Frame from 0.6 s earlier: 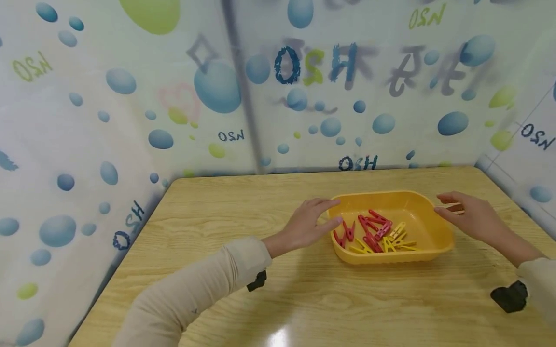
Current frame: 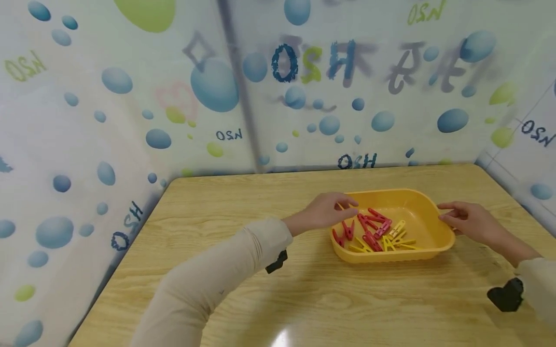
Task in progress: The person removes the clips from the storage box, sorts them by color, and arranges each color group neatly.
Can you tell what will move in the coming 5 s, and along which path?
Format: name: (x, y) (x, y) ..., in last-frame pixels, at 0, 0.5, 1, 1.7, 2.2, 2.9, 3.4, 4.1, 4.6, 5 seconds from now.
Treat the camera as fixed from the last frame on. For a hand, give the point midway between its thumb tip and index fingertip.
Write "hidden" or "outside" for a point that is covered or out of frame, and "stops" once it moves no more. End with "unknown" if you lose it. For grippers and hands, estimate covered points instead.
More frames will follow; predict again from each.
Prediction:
red clothespin: (372, 243) (372, 243) (372, 243) (377, 244) (374, 244) (374, 228) (363, 218) (310, 208) (303, 212) (307, 215)
left hand: (354, 210) (378, 207) (377, 224) (374, 239) (368, 240) (364, 224) (348, 217) (301, 209) (298, 214) (301, 218)

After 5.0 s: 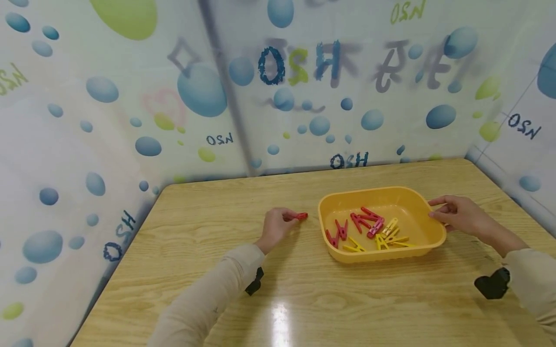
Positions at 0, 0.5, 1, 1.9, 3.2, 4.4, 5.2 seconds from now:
left hand: (294, 220) (295, 224) (295, 220) (296, 221) (358, 202) (387, 214) (384, 222)

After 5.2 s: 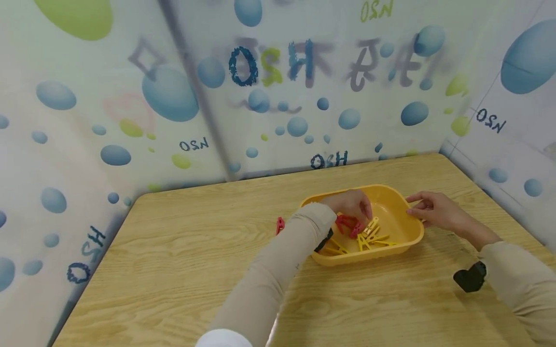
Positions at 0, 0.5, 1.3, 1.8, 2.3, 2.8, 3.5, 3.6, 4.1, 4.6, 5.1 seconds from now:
red clothespin: (359, 227) (360, 209) (320, 188) (281, 201) (260, 214) (261, 227) stops
left hand: (364, 221) (363, 207) (320, 178) (275, 192) (253, 206) (251, 219) (250, 235) (250, 237) (251, 236) (250, 231) (255, 233)

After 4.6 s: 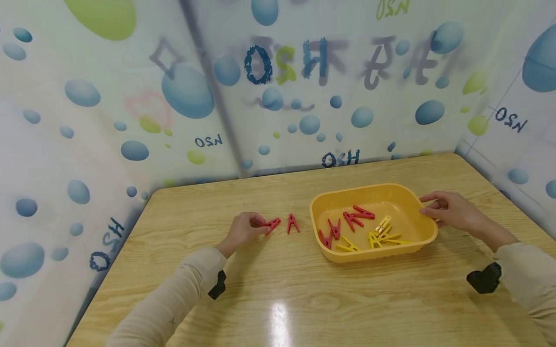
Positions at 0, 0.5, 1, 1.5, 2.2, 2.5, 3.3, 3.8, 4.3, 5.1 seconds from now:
left hand: (262, 227) (266, 229) (269, 226) (273, 227) (273, 226) (273, 225) (272, 213) (317, 199) (359, 196) (371, 201)

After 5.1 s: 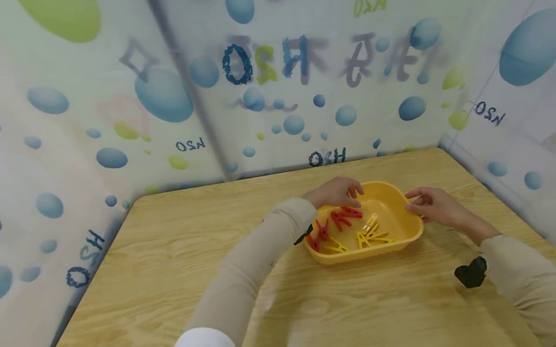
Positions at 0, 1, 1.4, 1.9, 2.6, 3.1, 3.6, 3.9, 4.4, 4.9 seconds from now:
red clothespin: (351, 212) (351, 212) (352, 215) (354, 208) (338, 195) (313, 212) (292, 219) (286, 215) (260, 213) (248, 224)
left hand: (357, 200) (361, 211) (360, 211) (362, 205) (346, 190) (322, 207) (297, 211) (289, 207) (264, 205) (250, 215)

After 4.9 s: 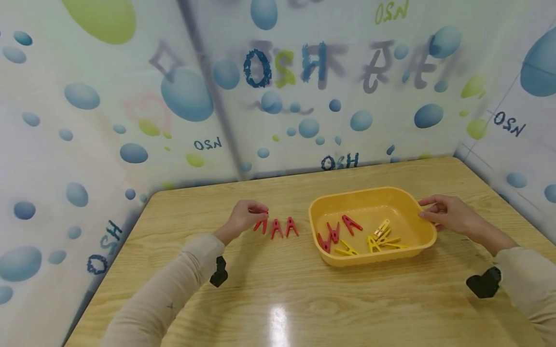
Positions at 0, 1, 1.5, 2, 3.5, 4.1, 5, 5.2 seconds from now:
left hand: (263, 214) (259, 221) (261, 222) (260, 223) (313, 197) (353, 202) (356, 216) (355, 218)

